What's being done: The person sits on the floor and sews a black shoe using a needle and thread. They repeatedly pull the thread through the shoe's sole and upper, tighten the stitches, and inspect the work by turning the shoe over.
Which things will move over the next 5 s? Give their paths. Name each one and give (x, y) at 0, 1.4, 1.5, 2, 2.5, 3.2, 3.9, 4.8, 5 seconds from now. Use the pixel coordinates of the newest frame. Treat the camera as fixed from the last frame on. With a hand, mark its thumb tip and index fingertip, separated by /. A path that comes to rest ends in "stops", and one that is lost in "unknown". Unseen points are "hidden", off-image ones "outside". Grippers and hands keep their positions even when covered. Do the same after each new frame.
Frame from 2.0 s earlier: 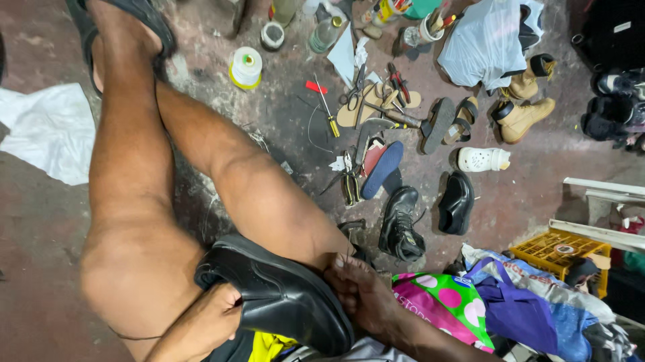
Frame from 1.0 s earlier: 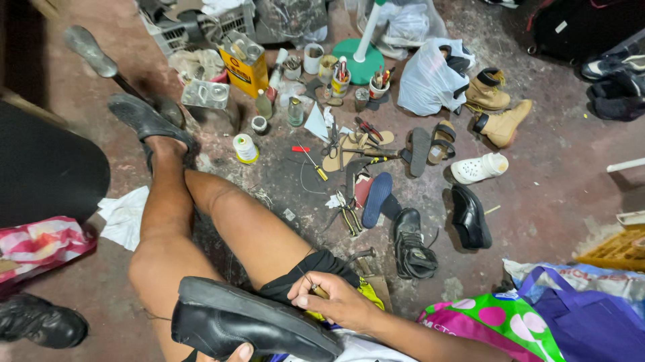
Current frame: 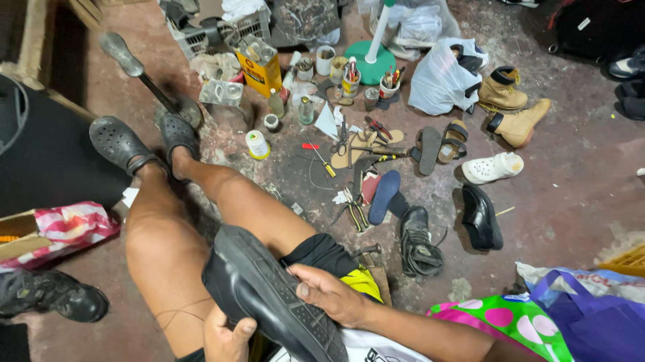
black leather slip-on shoe: (270, 297) (188, 284) (195, 282) (219, 249) (248, 212) (240, 187) (245, 170) (228, 178) (233, 183)
sewing awl with yellowish handle: hidden (244, 287) (250, 289) (276, 253) (296, 221) (326, 217) (383, 213) (265, 235) (268, 236)
left hand: (249, 322)/(251, 290) (165, 347)/(199, 280) (171, 337)/(211, 279) (193, 290)/(215, 242) (230, 239)/(241, 215) (215, 204)/(232, 199) (231, 185)/(239, 174) (224, 193)/(223, 177) (233, 196)/(227, 182)
right hand: (299, 287)/(275, 285) (241, 299)/(228, 278) (241, 300)/(231, 279) (270, 266)/(267, 246) (289, 239)/(286, 217) (326, 208)/(306, 208) (387, 197)/(377, 184) (278, 239)/(265, 230) (282, 241)/(268, 231)

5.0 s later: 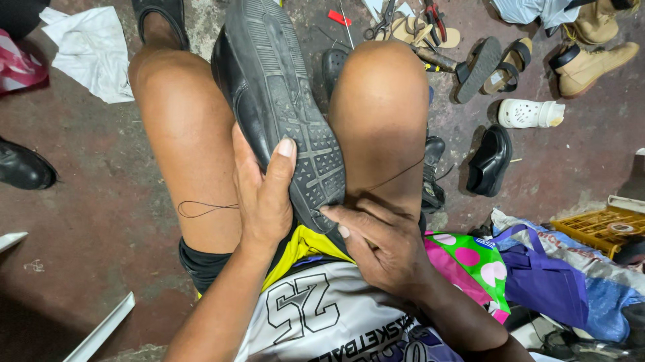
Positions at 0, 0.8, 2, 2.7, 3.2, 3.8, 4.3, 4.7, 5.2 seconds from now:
black leather slip-on shoe: (280, 113) (277, 115) (318, 200) (315, 212) (312, 202) (339, 208) (342, 206) (328, 213) (330, 212)
sewing awl with yellowish handle: (326, 213) (332, 214) (397, 241) (380, 276) (396, 267) (412, 258) (415, 260) (409, 257) (410, 250)
black sewing thread: (205, 208) (205, 208) (205, 208) (205, 208) (205, 208) (221, 214) (161, 224) (225, 207) (222, 196)
left hand: (286, 145)/(264, 102) (302, 144)/(254, 109) (306, 232)/(282, 213) (314, 282)/(334, 267) (304, 273)/(335, 253) (194, 201)/(180, 194) (257, 225)/(256, 226) (225, 174)/(212, 187) (204, 247)/(204, 245)
right hand: (347, 224)/(330, 209) (360, 242)/(338, 209) (413, 256)/(397, 244) (410, 304)/(385, 272) (385, 289)/(379, 279) (414, 258)/(413, 256) (416, 259)/(413, 256) (412, 259)/(407, 257) (415, 255)/(406, 253)

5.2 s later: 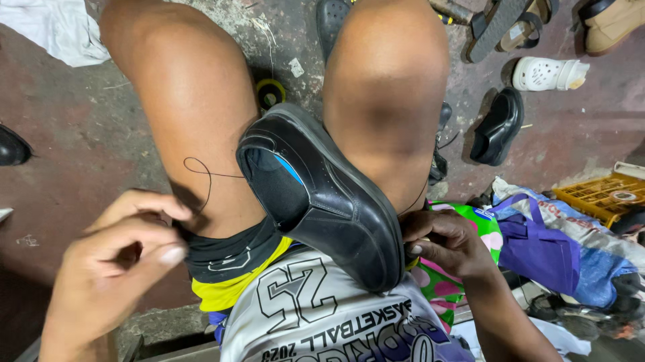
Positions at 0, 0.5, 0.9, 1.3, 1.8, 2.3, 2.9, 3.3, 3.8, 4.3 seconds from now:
black leather slip-on shoe: (322, 196) (313, 195) (299, 204) (298, 207) (301, 209) (299, 204) (294, 205) (287, 203) (315, 202) (328, 198)
sewing awl with yellowish handle: (408, 241) (407, 248) (403, 254) (402, 261) hidden hidden (398, 252) (411, 244) (439, 243) (427, 260)
black sewing thread: (205, 176) (171, 184) (393, 206) (400, 206) (406, 209) (408, 207) (383, 199) (374, 197) (371, 195) (377, 193)
left hand: (177, 249)/(178, 245) (282, 213)/(271, 214) (279, 237)/(308, 228) (298, 242)/(319, 226) (302, 247)/(319, 229) (305, 240)/(323, 224) (300, 239)/(313, 217) (289, 236)/(301, 215) (274, 233)/(287, 214) (419, 257)/(419, 245)
right hand: (414, 247)/(404, 244) (413, 251)/(407, 249) (409, 258)/(403, 255) (414, 263)/(405, 254) (411, 275)/(405, 261) (406, 271)/(400, 256) (390, 264)/(416, 254) (393, 261)/(438, 248) (425, 260)/(465, 251) (420, 289)/(430, 257)

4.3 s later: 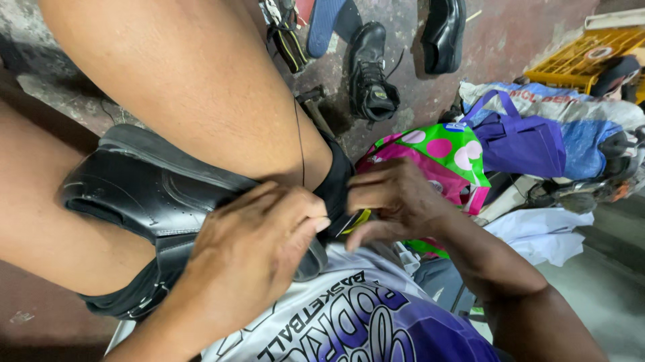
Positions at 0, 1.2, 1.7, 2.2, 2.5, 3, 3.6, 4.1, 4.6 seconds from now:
black leather slip-on shoe: (186, 201) (178, 200) (178, 202) (201, 202) (196, 202) (210, 198) (203, 204) (195, 208) (211, 211)
sewing awl with yellowish handle: (353, 216) (472, 64) (339, 233) (336, 217) (334, 215) (331, 211) (332, 218) (333, 222) (337, 165)
black sewing thread: (301, 156) (323, 260) (317, 256) (190, 256) (136, 255) (83, 260) (42, 275) (51, 280) (44, 276)
left hand: (317, 227)/(313, 214) (326, 266)/(315, 148) (326, 269)/(313, 145) (165, 248)/(166, 230) (175, 246)/(168, 245) outside (168, 248)/(161, 248) (157, 253)/(165, 251) (170, 257)/(186, 226)
right hand: (350, 252)/(358, 211) (456, 55)/(463, 56) (353, 233)/(331, 214) (327, 258)/(313, 198) (306, 256)/(300, 196) (307, 253)/(304, 195) (312, 267)/(299, 198) (326, 267)/(307, 213) (336, 176)/(331, 191)

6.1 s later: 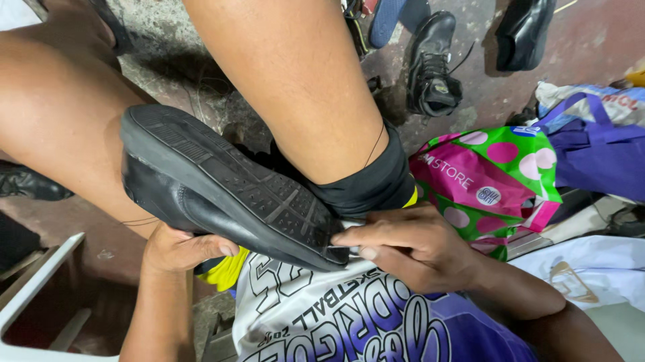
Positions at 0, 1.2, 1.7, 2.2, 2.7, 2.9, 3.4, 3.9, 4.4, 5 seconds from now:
black leather slip-on shoe: (230, 186) (227, 180) (215, 166) (214, 156) (248, 160) (252, 159) (244, 161) (232, 160) (247, 162) (248, 164)
sewing awl with yellowish handle: (345, 247) (336, 232) (315, 219) (334, 204) (352, 189) (355, 181) (351, 185) (346, 195) hidden hidden
black sewing thread: (139, 221) (139, 221) (139, 221) (139, 221) (147, 218) (145, 202) (131, 205) hidden hidden hidden
left hand: (230, 250)/(230, 224) (268, 263)/(269, 210) (274, 238)/(273, 207) (265, 228)/(266, 203) (54, 222)/(71, 223) (133, 235)/(110, 210) (90, 235)/(109, 238) (219, 198)/(244, 188) (242, 188)/(268, 168) (247, 189)/(272, 167)
right hand: (367, 250)/(343, 239) (382, 249)/(337, 228) (346, 237)/(318, 214) (325, 228)/(314, 220) (350, 187)/(355, 189) (352, 180)/(358, 180) (358, 185)/(351, 182) (361, 196)/(343, 189) (365, 206)/(336, 192) (370, 216)/(342, 194)

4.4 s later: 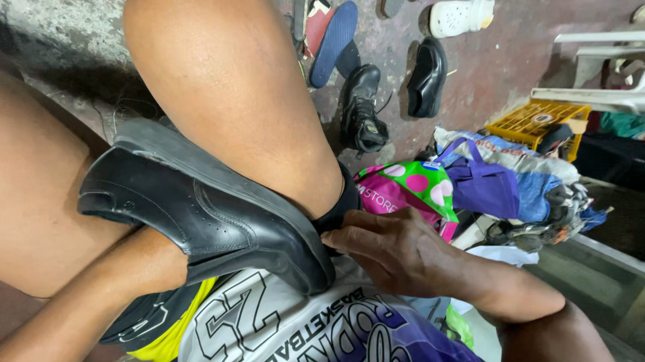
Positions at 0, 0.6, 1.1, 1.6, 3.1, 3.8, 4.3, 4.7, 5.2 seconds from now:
black leather slip-on shoe: (212, 206) (211, 208) (210, 206) (210, 212) (211, 210) (231, 200) (233, 195) (231, 195) (225, 206)
black sewing thread: hidden hidden hidden (51, 297) hidden (73, 264) (85, 264) (77, 262) (63, 275)
left hand: (206, 235)/(235, 212) (210, 235)/(238, 210) (209, 233)/(234, 205) (180, 242)/(193, 212) (204, 230)/(218, 228) (241, 219)/(256, 215) (243, 214)/(262, 206) (236, 216)/(258, 205) (226, 221)/(251, 204)
right hand: (351, 250)/(328, 240) (351, 258)/(330, 240) (343, 257)/(326, 237) (350, 243)/(335, 232) (344, 236)/(334, 231) (350, 244)/(335, 231) (344, 234)/(330, 220) (335, 237)/(323, 225) (337, 241)/(338, 234)

